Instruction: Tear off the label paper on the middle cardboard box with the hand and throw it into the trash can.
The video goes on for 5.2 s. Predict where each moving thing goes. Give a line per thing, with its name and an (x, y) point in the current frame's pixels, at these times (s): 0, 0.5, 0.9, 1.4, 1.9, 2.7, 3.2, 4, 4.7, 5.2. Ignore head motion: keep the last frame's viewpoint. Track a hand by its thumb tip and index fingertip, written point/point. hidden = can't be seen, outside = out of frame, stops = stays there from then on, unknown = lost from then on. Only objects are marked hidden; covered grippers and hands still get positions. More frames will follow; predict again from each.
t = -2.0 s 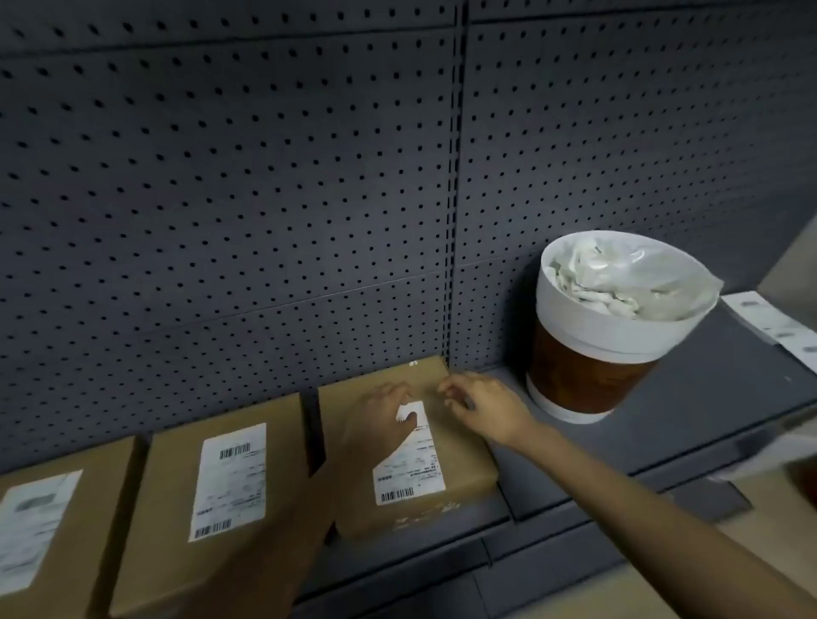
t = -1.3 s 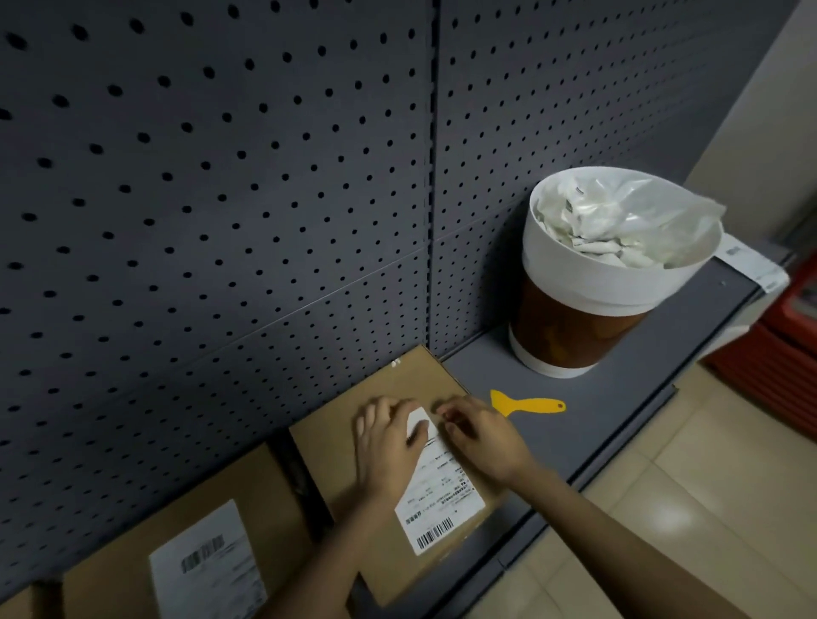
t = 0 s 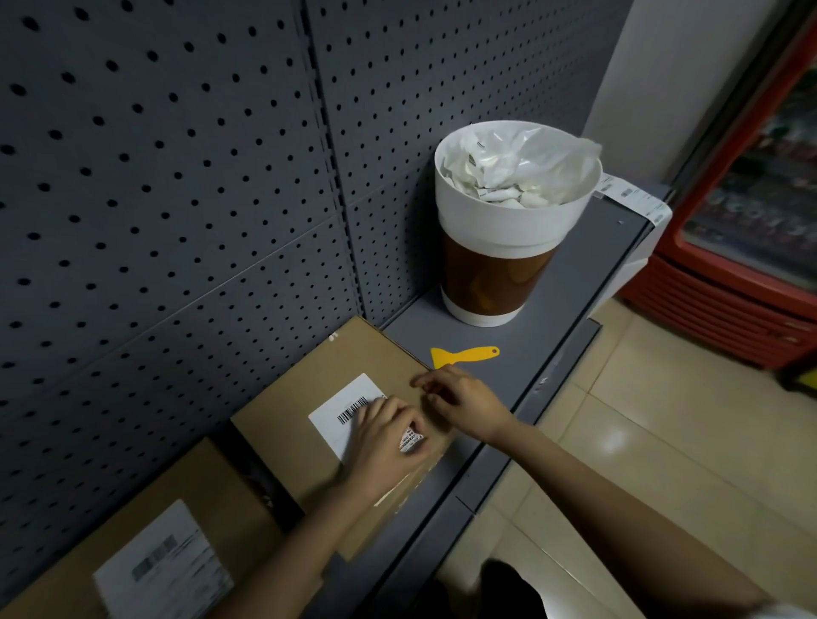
white shipping label: (354, 413) (374, 441) (367, 446) (357, 447) (355, 449) (366, 458) (363, 455) (341, 435) stops
left hand: (425, 440)/(416, 435) (376, 395)/(379, 405) (397, 404)/(391, 419) (346, 379)/(333, 382) (311, 409)/(321, 381) (366, 419)/(351, 392) (328, 441)/(336, 415) (408, 462)/(389, 453) (402, 466)/(388, 457) (399, 465)/(389, 460)
right hand: (433, 395)/(416, 381) (431, 400)/(415, 386) (432, 398)/(415, 384) (429, 398)/(414, 384) (415, 401)/(404, 384) (407, 421)/(392, 399) (405, 422)/(391, 401) (408, 433)/(392, 407) stops

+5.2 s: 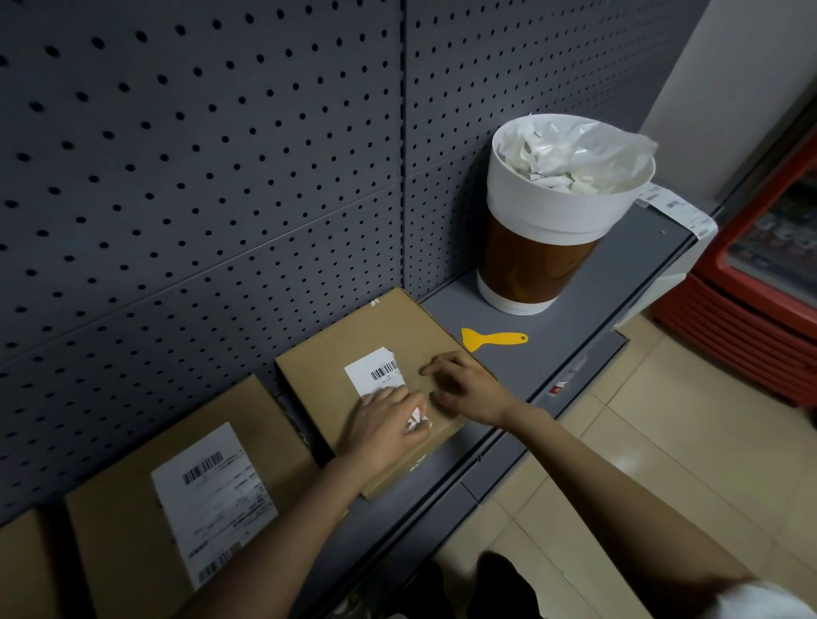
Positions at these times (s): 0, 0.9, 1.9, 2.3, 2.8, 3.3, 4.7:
white shipping label: (382, 379) (383, 381) (389, 387) (386, 386) (385, 375) (427, 266) (616, 89)
left hand: (426, 421)/(418, 416) (428, 429)/(424, 422) (404, 425)/(401, 420) (410, 432)/(403, 420) (382, 423)/(380, 402) (396, 375)/(383, 357) (598, 109)/(617, 60)
right hand: (436, 395)/(423, 369) (439, 398)/(424, 375) (429, 427)/(422, 423) (425, 419)/(421, 420) (412, 343)/(413, 348) (449, 262)/(449, 268) (605, 98)/(610, 73)

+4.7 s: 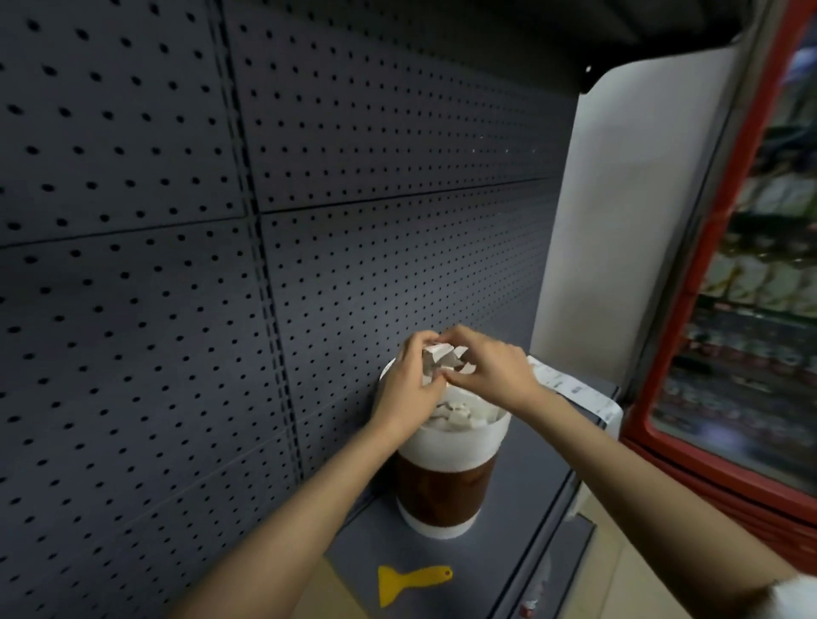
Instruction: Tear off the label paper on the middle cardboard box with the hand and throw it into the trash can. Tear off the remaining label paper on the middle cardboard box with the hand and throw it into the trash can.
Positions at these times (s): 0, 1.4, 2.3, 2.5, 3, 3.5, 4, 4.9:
left hand: (438, 373)/(442, 340) (404, 385)/(411, 365) outside outside outside outside outside outside
right hand: (439, 366)/(441, 346) (439, 391)/(455, 402) (189, 562)/(180, 554) outside outside outside outside outside

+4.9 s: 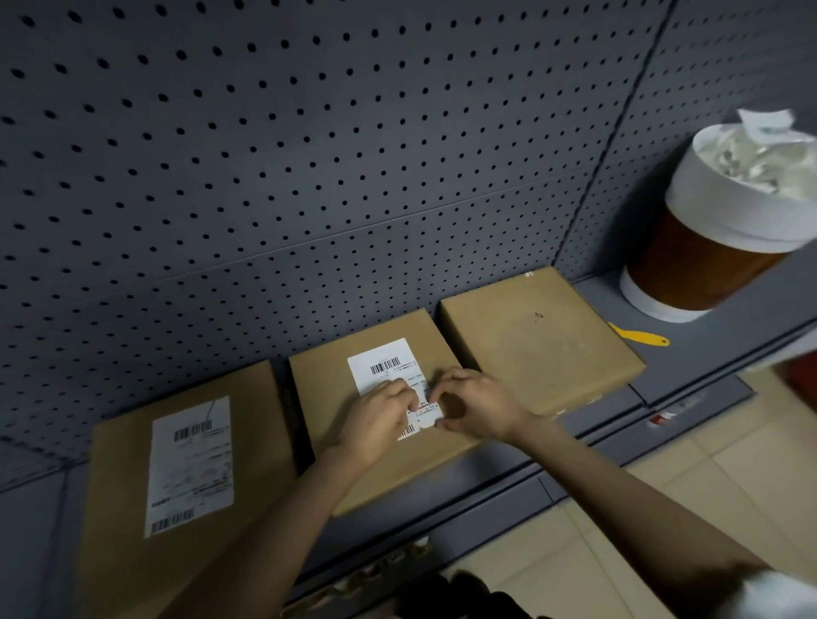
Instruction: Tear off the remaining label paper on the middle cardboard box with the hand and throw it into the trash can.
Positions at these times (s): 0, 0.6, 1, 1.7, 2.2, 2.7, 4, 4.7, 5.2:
white shipping label: (392, 380) (392, 380) (392, 380) (392, 373) (395, 343) (363, 288) (345, 389) (357, 375) (361, 368)
left hand: (406, 413)/(416, 408) (408, 406)/(408, 407) (424, 420)/(424, 419) (421, 410)/(416, 402) (388, 334)/(384, 332) (355, 296)/(352, 289) (367, 394)/(345, 386) (366, 376)/(352, 359) (369, 363)/(355, 351)
right hand: (437, 424)/(430, 397) (437, 422)/(429, 397) (447, 424)/(435, 394) (447, 424)/(434, 380) (448, 425)/(430, 358) (447, 424)/(422, 356) (414, 404)/(401, 360) (396, 403)/(382, 369) (403, 407)/(386, 372)

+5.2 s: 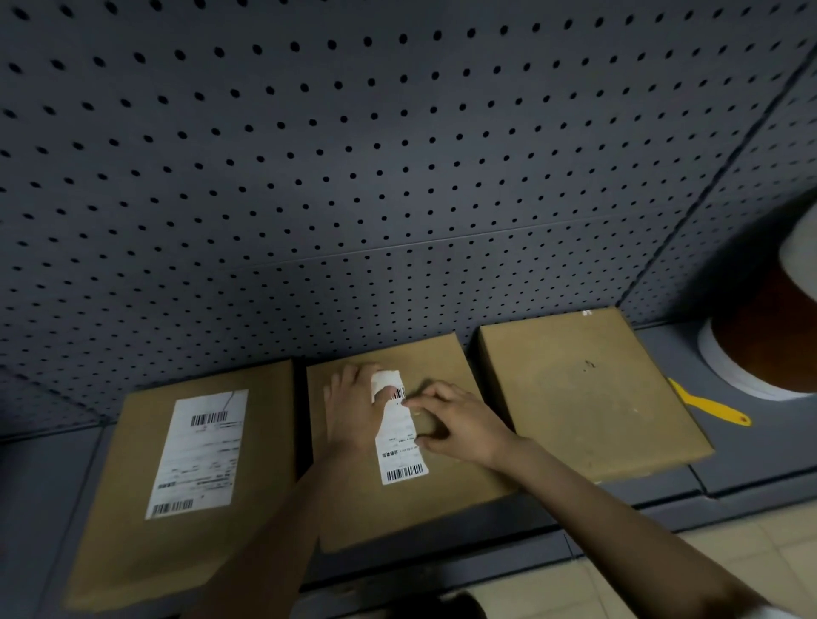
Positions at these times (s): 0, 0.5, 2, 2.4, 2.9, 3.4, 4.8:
white shipping label: (382, 385) (382, 387) (360, 395) (362, 395) (361, 394) (353, 397) (364, 463)
left hand: (390, 383)/(378, 366) (390, 388)/(380, 373) (363, 395)/(357, 385) (365, 400)/(360, 386) (362, 395)/(360, 384) (354, 397)/(355, 389) (386, 490)/(386, 453)
right hand: (417, 440)/(406, 398) (418, 442)/(406, 399) (385, 383)/(387, 369) (385, 384)/(387, 366) (386, 384)/(388, 368) (370, 424)/(383, 410) (421, 482)/(406, 437)

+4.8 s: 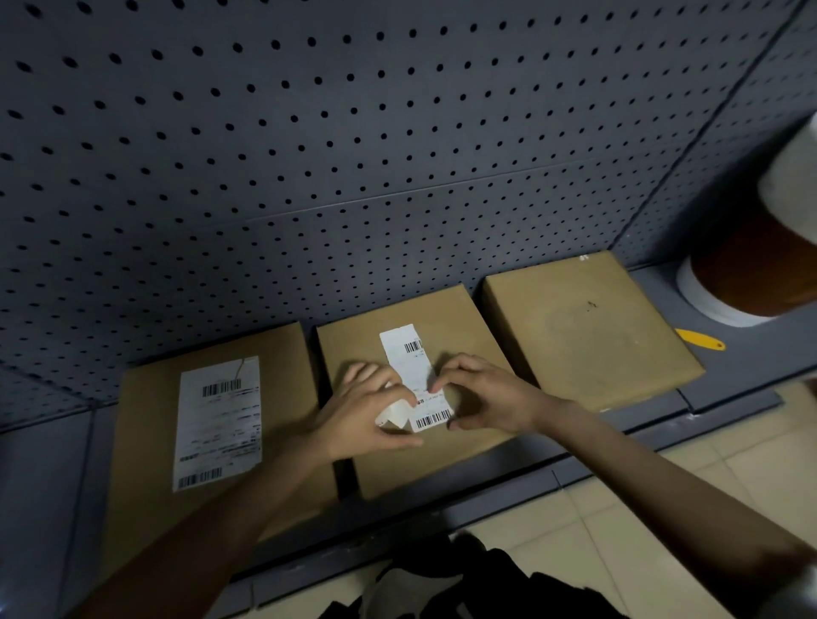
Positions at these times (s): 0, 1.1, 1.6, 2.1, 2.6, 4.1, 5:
white shipping label: (394, 413) (419, 407) (416, 407) (414, 409) (410, 415) (402, 413) (403, 412)
left hand: (422, 436)/(413, 403) (434, 423)/(430, 399) (430, 424)/(422, 398) (434, 429)/(418, 399) (435, 436)/(425, 410) (415, 415)/(408, 400) (413, 415)/(408, 398)
right hand: (451, 426)/(431, 386) (455, 426)/(435, 386) (454, 429)/(434, 390) (457, 427)/(437, 389) (456, 429)/(436, 393) (449, 413)/(438, 389) (457, 405)/(449, 398)

